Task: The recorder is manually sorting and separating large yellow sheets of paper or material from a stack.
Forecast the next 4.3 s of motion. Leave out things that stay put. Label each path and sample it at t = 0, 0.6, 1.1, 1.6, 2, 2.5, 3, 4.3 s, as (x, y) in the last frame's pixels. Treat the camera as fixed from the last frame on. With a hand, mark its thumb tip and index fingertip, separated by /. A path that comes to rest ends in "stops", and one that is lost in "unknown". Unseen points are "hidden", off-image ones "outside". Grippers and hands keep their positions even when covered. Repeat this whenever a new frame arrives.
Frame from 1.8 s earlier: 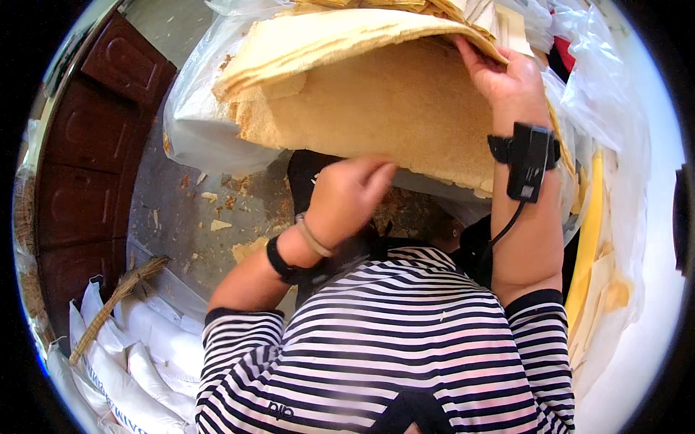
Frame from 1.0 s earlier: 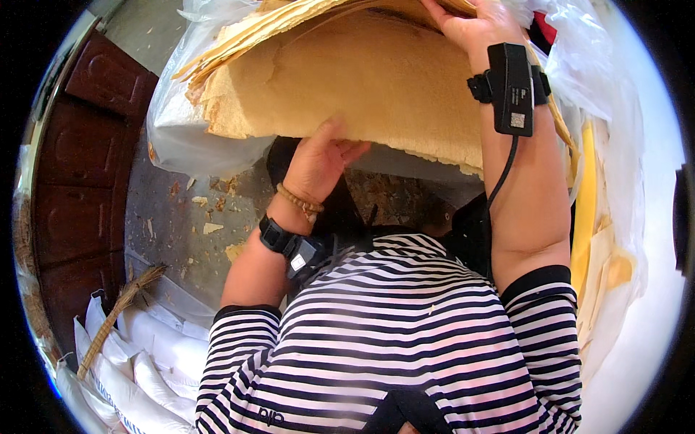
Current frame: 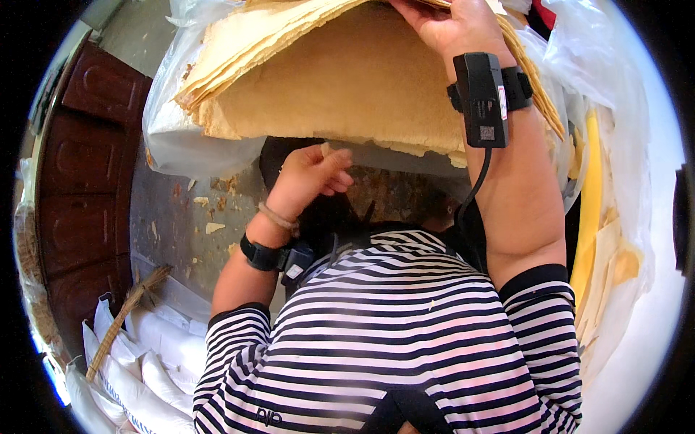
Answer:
thick stack of large yellow sheets: (315, 20) (299, 24) (308, 26) (339, 25) (351, 26) (401, 31) (410, 62) (457, 43)
left hand: (349, 149)/(346, 157) (367, 118)/(383, 91) (361, 107)/(372, 92) (378, 121)/(399, 98) (376, 87)/(377, 81) (394, 60)/(391, 54) (403, 122)/(424, 91) (461, 15)/(454, 9)
right hand: outside outside outside outside (431, 1)/outside (443, 150)/(447, 108) (466, 135)/(466, 112) (466, 132)/(452, 100)

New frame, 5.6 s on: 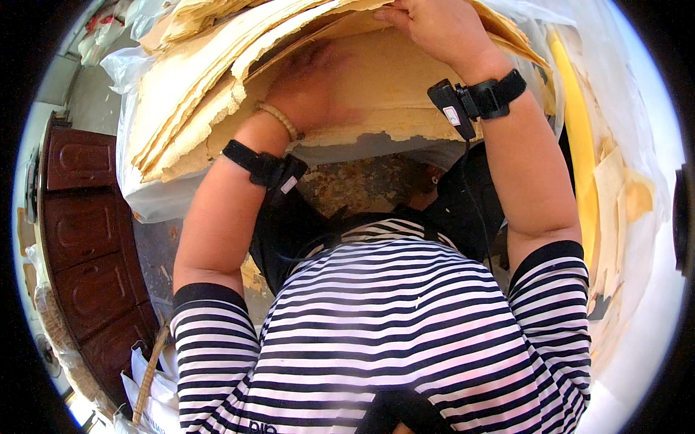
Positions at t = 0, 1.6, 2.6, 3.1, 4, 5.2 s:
thick stack of large yellow sheets: (309, 16) (323, 44) (237, 63) (208, 57) (191, 77) (183, 68)
thin bundle of large yellow sheets: hidden hidden hidden (244, 112) (257, 91) (254, 79)
left hand: (357, 102)/(346, 49) (233, 93)/(254, 74) (223, 119)/(235, 109) (260, 146)/(277, 124) (247, 108)/(262, 109) (260, 99)/(241, 121)
right hand: (382, 9)/(397, 12) (463, 66)/(431, 66) (289, 57)/(290, 56) outside outside outside

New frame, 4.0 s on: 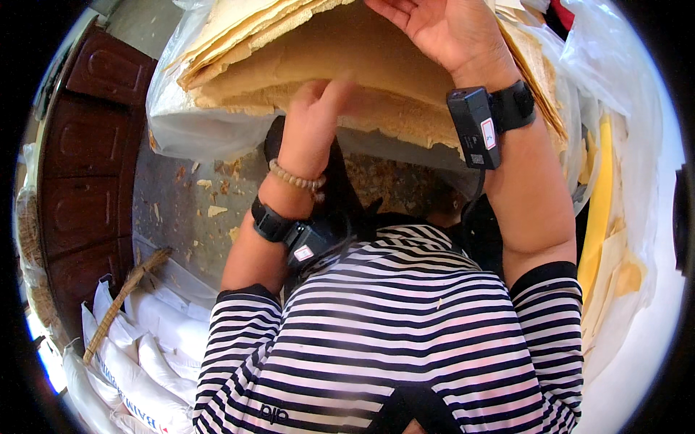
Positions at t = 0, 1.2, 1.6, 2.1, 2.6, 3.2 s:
thick stack of large yellow sheets: (304, 13) (296, 2) outside outside outside (376, 26)
thin bundle of large yellow sheets: (358, 60) (354, 46) (352, 58) (346, 65) (332, 64) (295, 145)
left hand: (344, 71)/(353, 78) (358, 68)/(321, 81) (272, 58)/(281, 54) (293, 50)/(298, 44) (277, 57)/(275, 48) (161, 189)/(161, 172)
right hand: outside outside outside outside outside (393, 17)/(365, 19)

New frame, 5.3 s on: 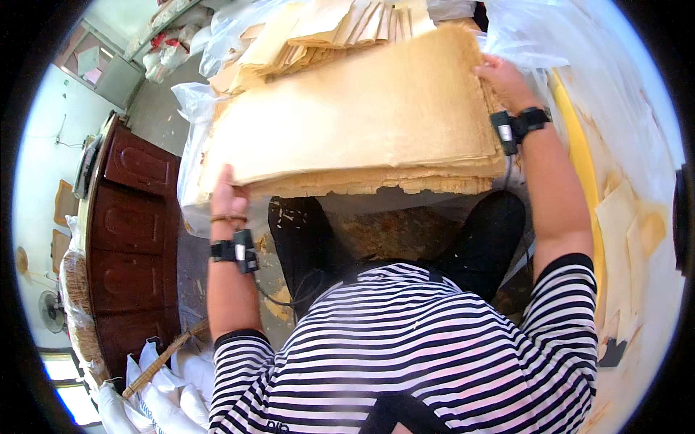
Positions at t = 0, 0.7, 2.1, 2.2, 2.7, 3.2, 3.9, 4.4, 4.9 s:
thin bundle of large yellow sheets: (353, 114) (351, 119) (349, 137) (362, 136) (385, 136) (395, 131) (400, 128) (398, 128) (391, 128)
single large yellow sheet: (353, 112) (350, 118) (347, 136) (360, 135) (386, 134) (395, 130) (393, 128) (391, 128) (386, 129)
left hand: (225, 153)/(232, 150) (272, 147)/(280, 150) (289, 176)/(291, 196) (285, 159)/(282, 167) (368, 170)/(367, 137) (466, 169)/(463, 148) (467, 162)/(466, 144) (483, 165)/(481, 151) (449, 105)/(447, 107)
right hand: (479, 67)/(477, 61) (491, 88)/(491, 87) (503, 116)/(505, 103) (511, 139)/(515, 118) (510, 154)/(514, 147) (510, 164)/(502, 167) (503, 155)/(497, 156) (496, 156)/(497, 149) (495, 162)/(497, 157)

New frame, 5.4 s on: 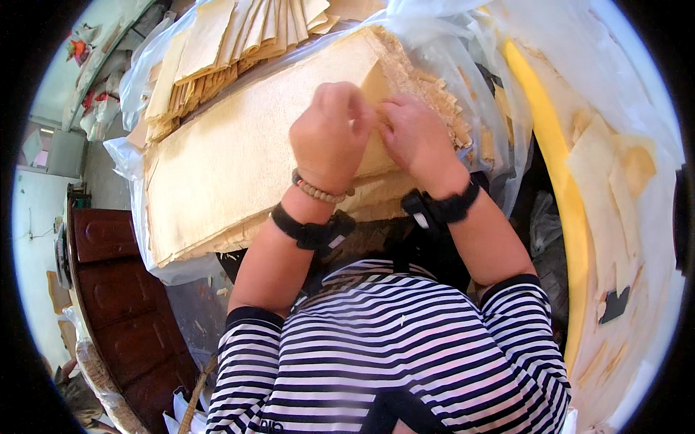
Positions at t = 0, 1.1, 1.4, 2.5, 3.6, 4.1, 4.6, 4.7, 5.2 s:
single large yellow sheet: (285, 132) (258, 115) (225, 134) (179, 133) (156, 108) (281, 159) (290, 141) (289, 138) (300, 133)
small yellow sheet piece: (597, 184) (597, 184) (597, 184) (597, 184) (597, 184) (597, 184) (597, 184) (597, 184) (630, 167)
left hand: (359, 96)/(355, 91) (201, 113)/(216, 109) (188, 107)/(191, 97) (242, 167)/(228, 150) (142, 209)/(159, 186) (178, 275)/(189, 259) (165, 237)/(166, 233) (162, 239)/(165, 237) (168, 232)/(172, 231)
right hand: (385, 120)/(379, 105) (355, 110)/(360, 79) (323, 139)/(328, 103) (114, 67)/(133, 86) unknown

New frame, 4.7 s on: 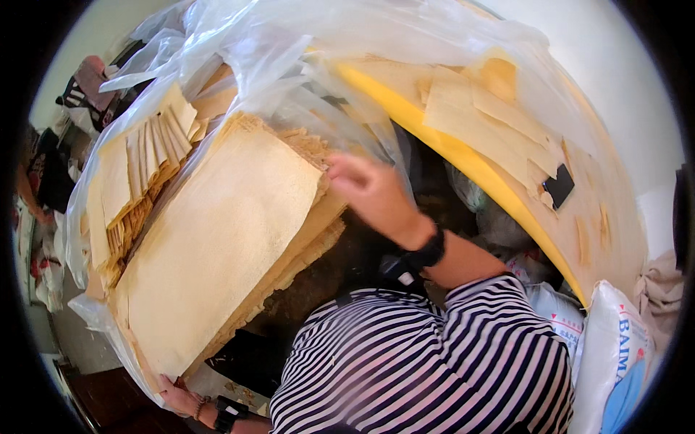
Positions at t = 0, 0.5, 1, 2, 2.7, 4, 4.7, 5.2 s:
single large yellow sheet: (217, 239) (224, 230) (211, 251) (188, 282) (195, 241) (211, 243) (211, 242) (224, 229)
small yellow sheet piece: (483, 122) (482, 81) (236, 168) (173, 294) (198, 209) stops
left hand: (157, 370)/(159, 369) (159, 362)/(161, 361) (167, 359)/(170, 357) (169, 367)/(177, 364) (211, 268)/(194, 249) (200, 275)/(186, 261) (253, 269)/(235, 247) (233, 272)/(227, 251)
right hand: (336, 181)/(333, 158) (499, 98)/(502, 103) (288, 95)/(275, 95) (208, 292)/(185, 277) (204, 211)/(196, 192) (267, 218)/(230, 197) (266, 218)/(231, 196) (336, 171)/(344, 174)

